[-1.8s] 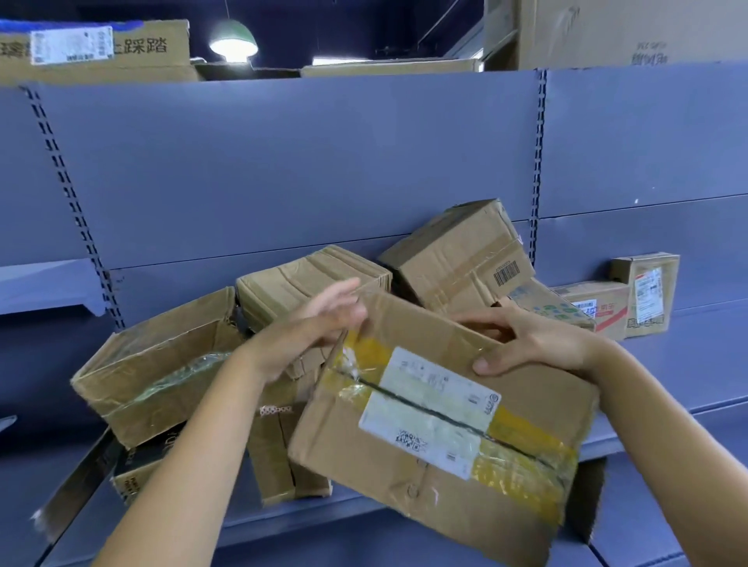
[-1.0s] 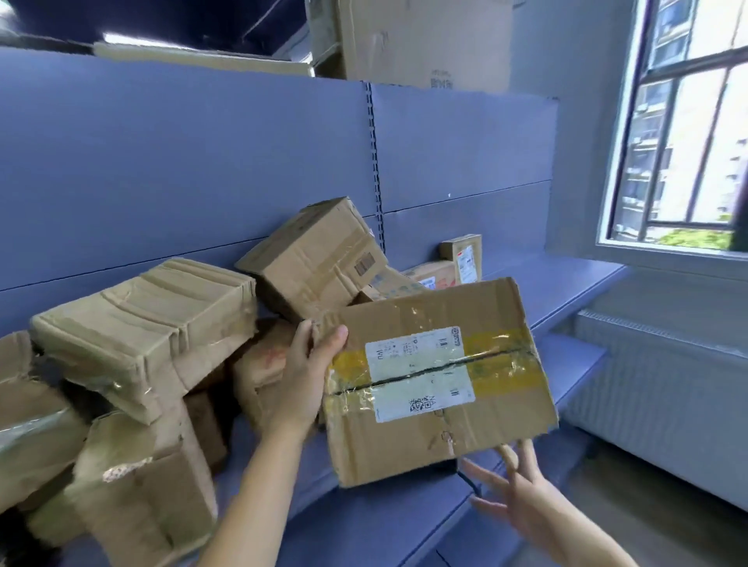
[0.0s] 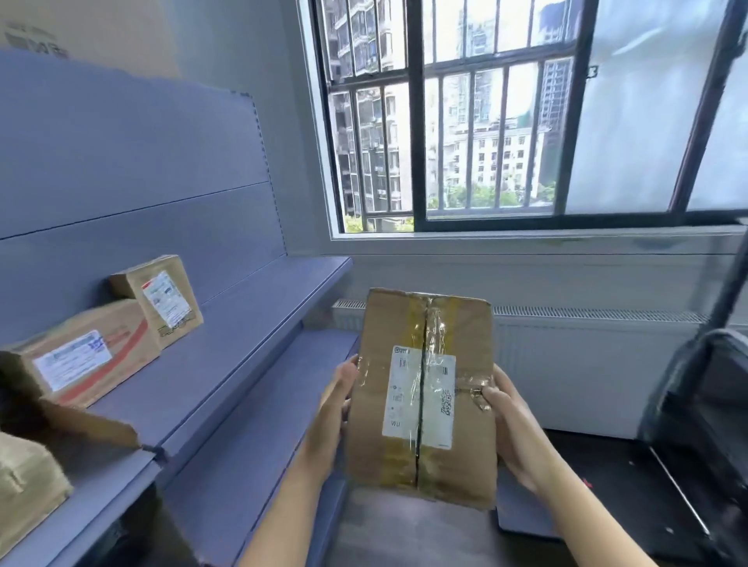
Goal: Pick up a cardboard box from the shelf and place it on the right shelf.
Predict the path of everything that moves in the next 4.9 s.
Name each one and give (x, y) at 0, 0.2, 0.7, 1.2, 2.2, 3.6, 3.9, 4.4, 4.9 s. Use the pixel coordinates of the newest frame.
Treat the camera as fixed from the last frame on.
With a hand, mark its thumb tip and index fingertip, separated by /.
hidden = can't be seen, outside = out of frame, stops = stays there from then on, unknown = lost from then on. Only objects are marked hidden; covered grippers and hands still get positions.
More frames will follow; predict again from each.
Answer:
cardboard box with yellow tape: (423, 397) (450, 380) (432, 315) (382, 283) (290, 253) (234, 255) (222, 259) stops
left hand: (359, 364)/(375, 363) (397, 350)/(400, 356) (400, 294)/(402, 303) (354, 269)/(355, 278) (274, 260)/(255, 263) (216, 272)/(200, 272) (203, 278)/(184, 289) stops
right hand: (478, 387)/(468, 356) (495, 368)/(489, 346) (462, 301)/(460, 295) (406, 276)/(399, 273) (299, 245)/(286, 241) (249, 257)/(237, 249) (241, 257)/(228, 252) stops

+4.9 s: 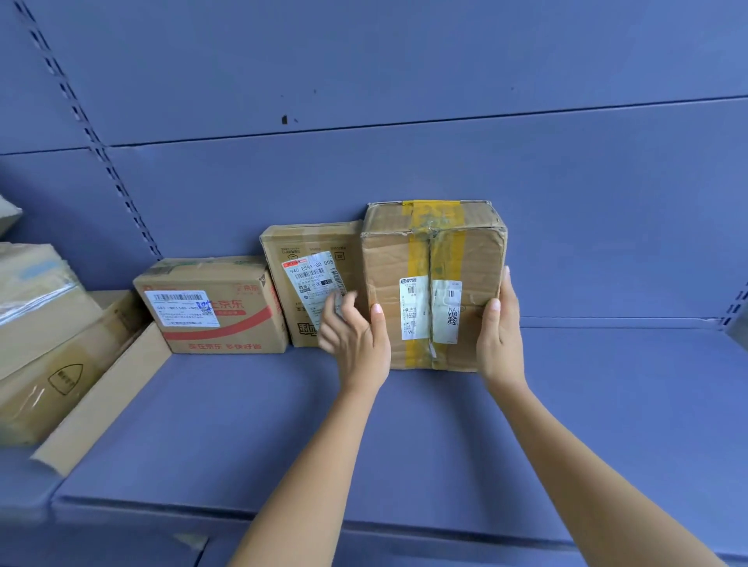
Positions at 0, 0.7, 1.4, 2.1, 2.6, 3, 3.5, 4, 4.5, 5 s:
cardboard box with yellow tape: (434, 286) (417, 298) hidden hidden hidden hidden hidden hidden hidden hidden
left hand: (376, 302)/(355, 294) (153, 391)/(127, 361) outside outside outside outside outside outside outside outside
right hand: (497, 298)/(504, 266) (204, 390)/(218, 350) outside outside outside outside outside outside outside outside

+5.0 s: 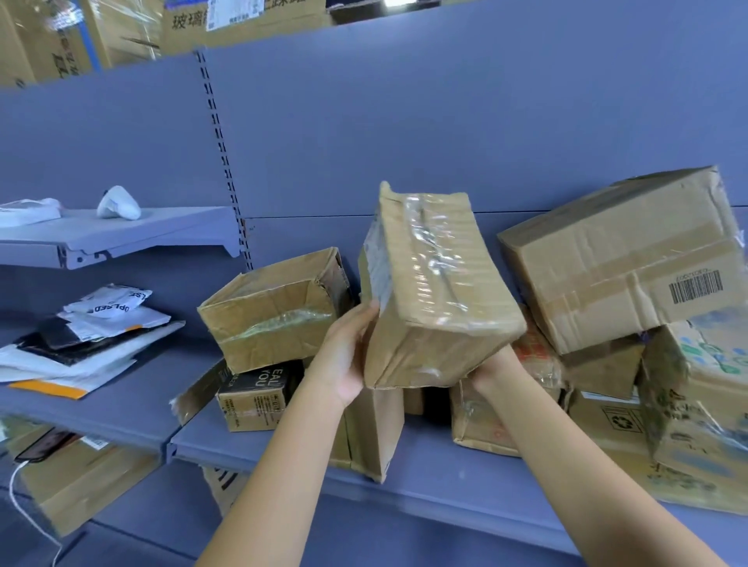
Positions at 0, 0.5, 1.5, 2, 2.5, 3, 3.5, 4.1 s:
creased cardboard box with white label: (432, 286) (393, 259) (445, 328) (375, 237) (417, 250) (424, 295) (432, 305) (603, 441)
left hand: (379, 303)/(400, 303) (345, 284)/(342, 261) (353, 304)/(386, 297) (307, 275)/(335, 253) (363, 294)/(362, 282) (374, 309)/(377, 281) (356, 321)/(369, 297) (453, 388)/(479, 379)
right hand: (458, 303)/(446, 303) (464, 257)/(471, 231) (524, 282)/(489, 291) (492, 314)/(499, 246) (439, 312)/(475, 248) (471, 319)/(447, 298) (480, 324)/(463, 296) (696, 529)/(669, 447)

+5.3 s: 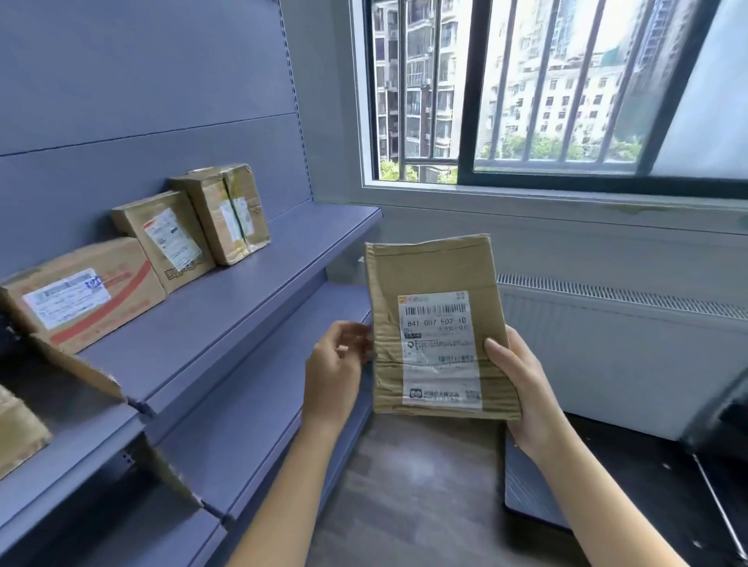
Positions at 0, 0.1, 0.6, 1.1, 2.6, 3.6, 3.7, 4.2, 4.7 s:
creased cardboard box with white label: (442, 330) (437, 311) (401, 243) (384, 220) (297, 218) (260, 216) stops
left hand: (356, 338)/(374, 333) (366, 320)/(377, 319) (365, 254)/(366, 254) (351, 230)/(355, 227) (304, 218)/(305, 217) (268, 218)/(274, 235) (267, 218)/(273, 235) (269, 217)/(275, 235) (250, 230)/(252, 240)
right hand: (479, 345)/(466, 322) (470, 322)/(463, 304) (417, 245)/(423, 244) (403, 218)/(395, 213) (326, 211)/(324, 208) (294, 209)/(300, 208) (293, 209)/(297, 210) stops

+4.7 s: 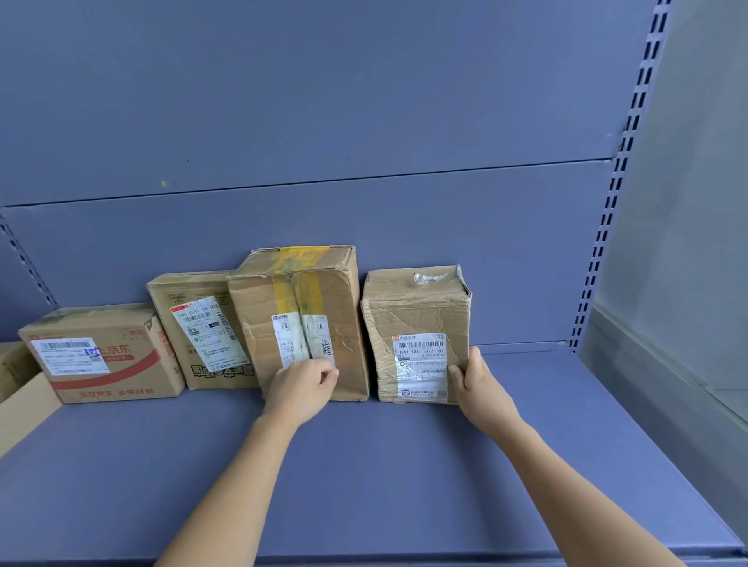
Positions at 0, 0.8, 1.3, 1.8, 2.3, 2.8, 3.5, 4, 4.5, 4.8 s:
left hand: (331, 367)/(325, 384) (307, 393)/(315, 399) (83, 475)/(94, 472) outside outside outside outside outside outside outside
right hand: (453, 363)/(459, 368) (416, 383)/(445, 343) (127, 468)/(121, 455) outside outside outside outside outside outside outside

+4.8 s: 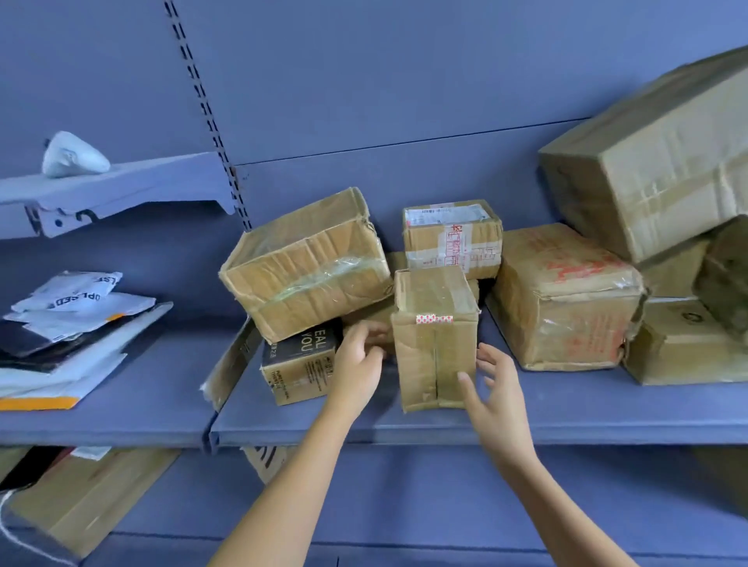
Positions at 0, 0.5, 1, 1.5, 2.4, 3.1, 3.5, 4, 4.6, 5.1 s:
small narrow cardboard box with white label: (436, 339) (441, 339) (447, 341) (454, 359) (418, 290) (462, 288) outside hidden hidden hidden
left hand: (373, 350)/(392, 333) (378, 390)/(406, 356) (356, 341)/(369, 333) (357, 317)/(371, 285) (322, 288)/(371, 283) (364, 327)/(386, 318) (550, 369)/(562, 385) outside outside outside
right hand: (458, 372)/(476, 343) (396, 398)/(488, 345) (458, 385)/(465, 340) (504, 362)/(465, 377) (504, 357)/(481, 349) (431, 369)/(468, 307) (691, 461)/(722, 396) unknown

